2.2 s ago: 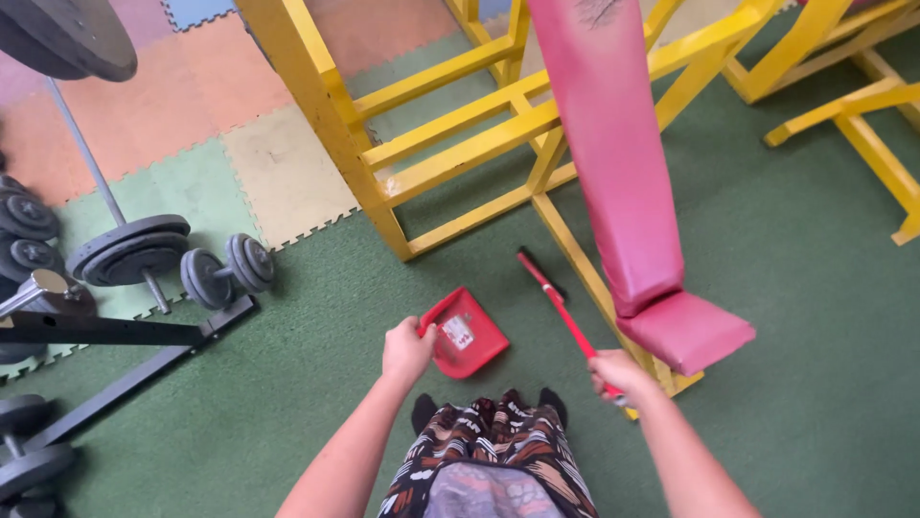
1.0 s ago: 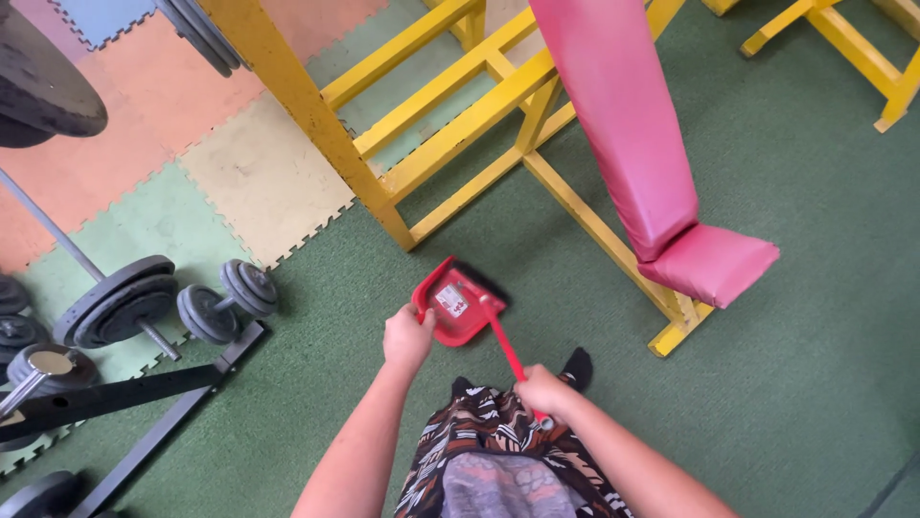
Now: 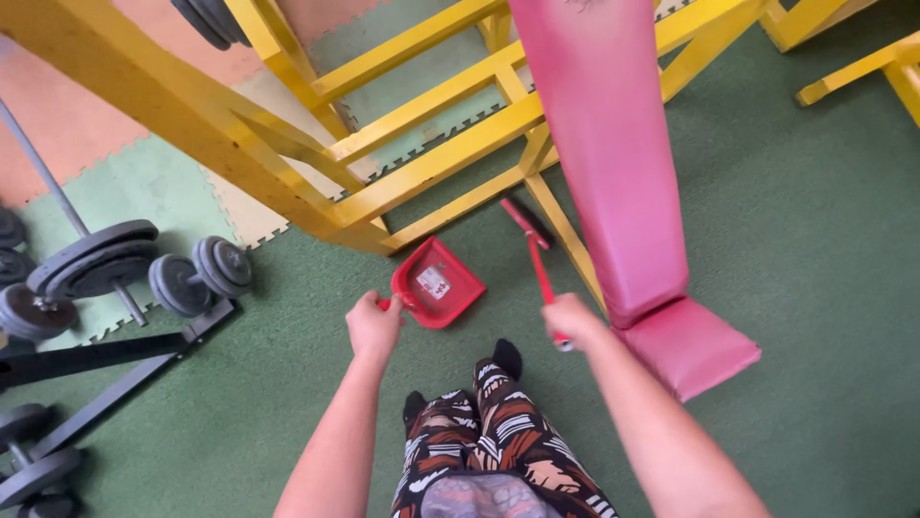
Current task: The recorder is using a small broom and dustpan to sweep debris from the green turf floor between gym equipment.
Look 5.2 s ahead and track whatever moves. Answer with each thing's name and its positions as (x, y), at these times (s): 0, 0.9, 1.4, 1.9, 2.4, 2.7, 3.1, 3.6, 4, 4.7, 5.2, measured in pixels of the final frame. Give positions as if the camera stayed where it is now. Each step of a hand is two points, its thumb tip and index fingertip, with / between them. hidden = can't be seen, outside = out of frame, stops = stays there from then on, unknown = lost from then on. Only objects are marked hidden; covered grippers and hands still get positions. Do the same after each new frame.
red long-handled dustpan: (436, 285) (438, 278) (407, 290) (325, 316) (325, 327) (380, 361) (506, 497) outside outside outside outside
small red broom: (540, 269) (535, 269) (504, 326) (464, 308) (386, 374) (425, 413) outside outside outside outside outside
left hand: (397, 293)/(388, 308) (408, 285)/(393, 287) (358, 310)/(350, 322) (284, 318)/(276, 330) (314, 330)/(310, 331) (372, 369)/(364, 355) (498, 482)/(489, 470) outside outside outside outside
right hand: (547, 318)/(547, 320) (545, 320)/(541, 323) (557, 375)/(544, 355) (451, 360)/(453, 364) (397, 425)/(394, 428) (435, 456)/(439, 468) outside outside outside outside outside

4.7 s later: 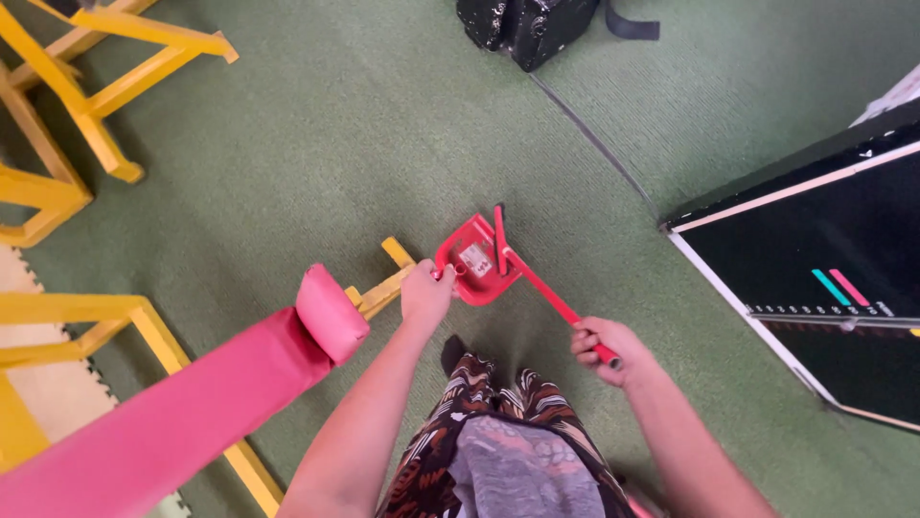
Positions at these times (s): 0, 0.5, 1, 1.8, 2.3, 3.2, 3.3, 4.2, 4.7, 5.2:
red long-handled dustpan: (476, 262) (447, 223) (440, 217) (459, 198) (485, 144) (485, 130) (482, 131) (433, 109) (401, 80) (396, 88)
small red broom: (548, 294) (585, 263) (493, 273) (499, 228) (607, 119) (589, 121) (606, 97) (532, 113) (497, 91) (466, 94)
left hand: (450, 267)/(439, 280) (438, 227)/(427, 231) (436, 223)/(425, 231) (426, 202)/(417, 216) (447, 160)/(443, 179) (469, 141)/(465, 153) (466, 142)/(459, 156) (407, 119)/(405, 137) (388, 84)/(381, 98) (385, 88)/(379, 102)
right hand: (577, 325)/(586, 330) (584, 294)/(589, 297) (522, 316)/(518, 303) (522, 260)/(524, 262) (654, 131)/(660, 130) (653, 130)/(634, 135) (664, 110)/(643, 113) (585, 111)/(575, 114) (507, 131)/(510, 133) (516, 101)/(501, 108)

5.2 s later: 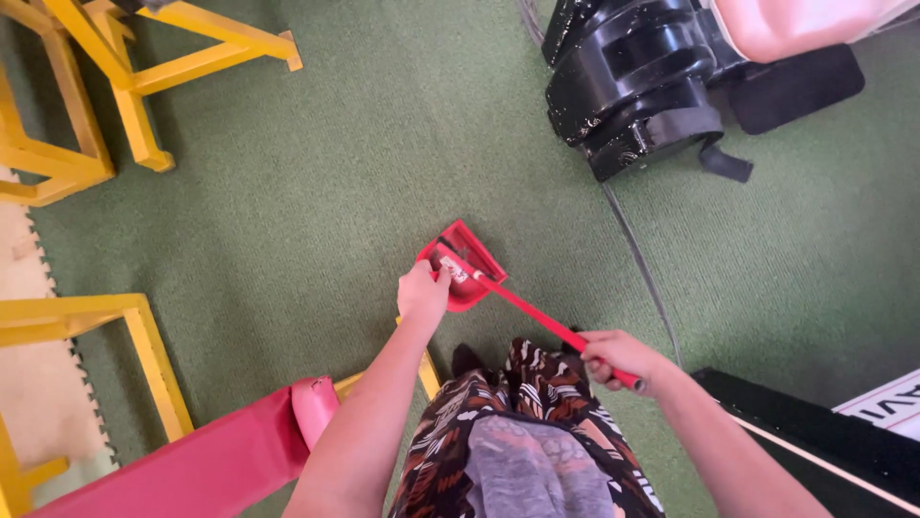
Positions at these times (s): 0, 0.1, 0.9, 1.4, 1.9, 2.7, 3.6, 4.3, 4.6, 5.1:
red long-handled dustpan: (459, 268) (459, 267) (533, 236) (534, 235) (528, 237) (513, 258) (464, 268) (482, 159) (483, 141) (481, 142)
small red broom: (532, 311) (551, 300) (597, 200) (636, 199) (596, 220) (618, 221) (551, 265) (567, 105) (564, 40) (549, 141)
left hand: (446, 268)/(435, 275) (447, 269)/(434, 278) (510, 261)/(509, 277) (509, 261)/(506, 280) (515, 260)/(507, 276) (506, 273)/(488, 286) (451, 291)/(450, 301) (467, 196)/(452, 209) (487, 176)/(459, 186) (487, 168)/(464, 186)
right hand: (585, 356)/(565, 338) (598, 340)/(577, 324) (618, 248)/(618, 252) (710, 197)/(680, 200) (634, 259)/(630, 261) (642, 258)/(641, 259) (594, 300)/(600, 298) (623, 107)/(611, 109) (590, 70)/(593, 68) (608, 142)/(599, 149)

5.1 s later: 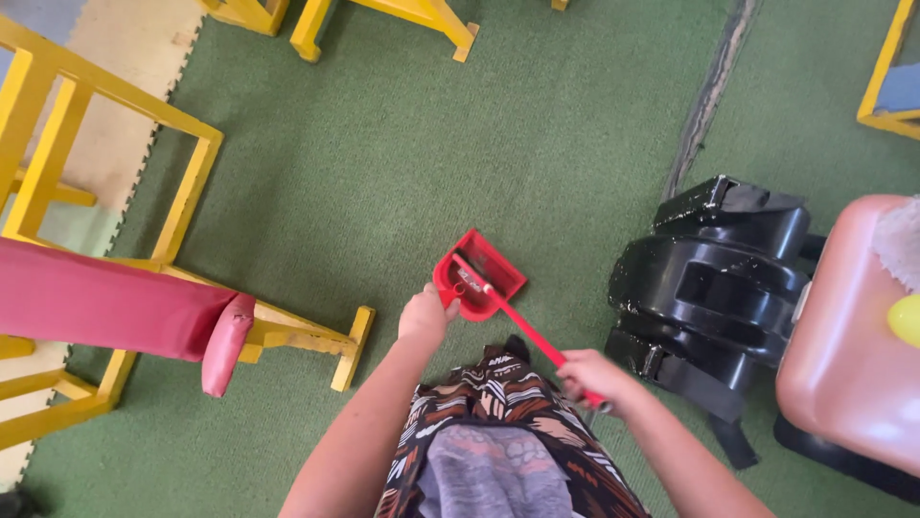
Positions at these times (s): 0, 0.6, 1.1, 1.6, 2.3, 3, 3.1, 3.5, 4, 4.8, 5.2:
red long-handled dustpan: (476, 276) (473, 272) (460, 275) (431, 269) (311, 217) (297, 210) (298, 210) (303, 205) (321, 159) (337, 164) (321, 174)
small red broom: (523, 327) (597, 252) (538, 304) (542, 261) (477, 210) (357, 258) (365, 250) (453, 150) (502, 68) (450, 98) (445, 81)
left hand: (458, 302)/(433, 297) (455, 301)/(430, 300) (449, 304)/(426, 300) (424, 297)/(408, 299) (311, 251)/(300, 252) (302, 230)/(290, 230) (300, 228)/(286, 229) (305, 229)/(292, 232) (312, 177)/(303, 193) (331, 177)/(321, 191) (315, 192)/(307, 207)
right hand: (563, 374)/(555, 370) (597, 302)/(599, 301) (584, 336)/(571, 327) (555, 309)/(558, 308) (504, 247)/(501, 242) (388, 291)/(387, 285) (401, 275)/(400, 268) (482, 151)/(485, 158) (516, 79)/(518, 80) (500, 72)/(501, 72) (465, 103)/(468, 102)

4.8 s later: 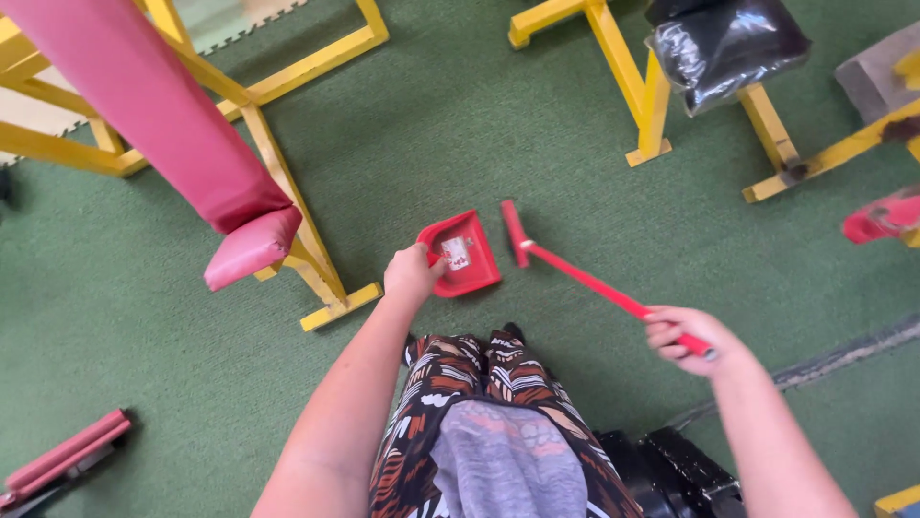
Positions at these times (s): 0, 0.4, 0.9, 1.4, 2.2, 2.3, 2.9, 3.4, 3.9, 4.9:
red long-handled dustpan: (459, 255) (439, 252) (394, 251) (326, 232) (331, 224) (338, 221) (438, 163) (460, 154) (455, 152) (416, 149)
small red broom: (595, 283) (603, 248) (455, 280) (519, 255) (414, 257) (428, 240) (589, 122) (526, 191) (577, 110) (576, 95)
left hand: (445, 264)/(427, 263) (422, 266)/(404, 265) (377, 260)/(362, 261) (314, 244)/(301, 247) (321, 231)/(306, 235) (327, 227)/(310, 232) (420, 175)/(405, 186) (441, 164)/(425, 173) (435, 167)/(416, 178) (366, 167)/(353, 187)
right hand: (654, 314)/(655, 313) (602, 282)/(606, 282) (482, 314)/(490, 316) (530, 285)/(536, 287) (445, 283)/(448, 280) (461, 269)/(459, 262) (624, 150)/(630, 151) (539, 231)/(540, 234) (619, 133)/(619, 133) (617, 116)/(624, 115)

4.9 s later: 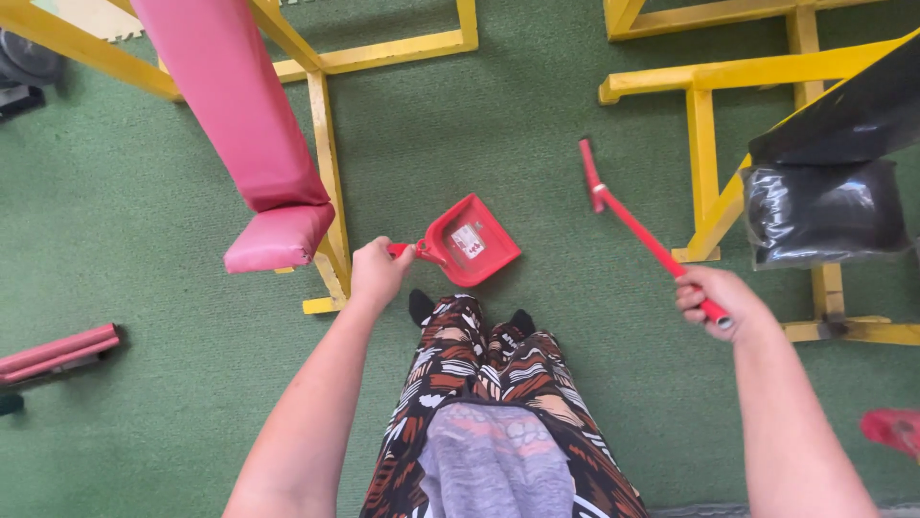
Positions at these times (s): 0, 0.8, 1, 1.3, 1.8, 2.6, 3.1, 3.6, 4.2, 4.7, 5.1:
red long-handled dustpan: (469, 242) (393, 205) (383, 200) (347, 183) (339, 175) (388, 121) (393, 129) (386, 123) (358, 126) (297, 105) (287, 116)
small red broom: (647, 237) (440, 256) (479, 239) (509, 190) (396, 220) (547, 90) (459, 132) (547, 41) (438, 135) (485, 73) (361, 140)
left hand: (413, 248)/(395, 260) (364, 211)/(348, 216) (339, 201)/(323, 205) (311, 190)/(295, 198) (313, 182)/(299, 188) (369, 137)/(356, 153) (369, 144)/(352, 157) (367, 147)/(353, 160) (335, 148)/(323, 165) (290, 121)/(279, 137) (291, 115)/(281, 128)
right hand: (681, 277)/(688, 280) (454, 298)/(456, 295) (518, 267)/(524, 267) (519, 229)/(522, 231) (413, 263)/(413, 261) (553, 127)/(555, 129) (498, 153)/(501, 151) (566, 67)/(568, 67) (477, 155)/(475, 155) (502, 98)/(505, 101) (383, 170)/(385, 171)

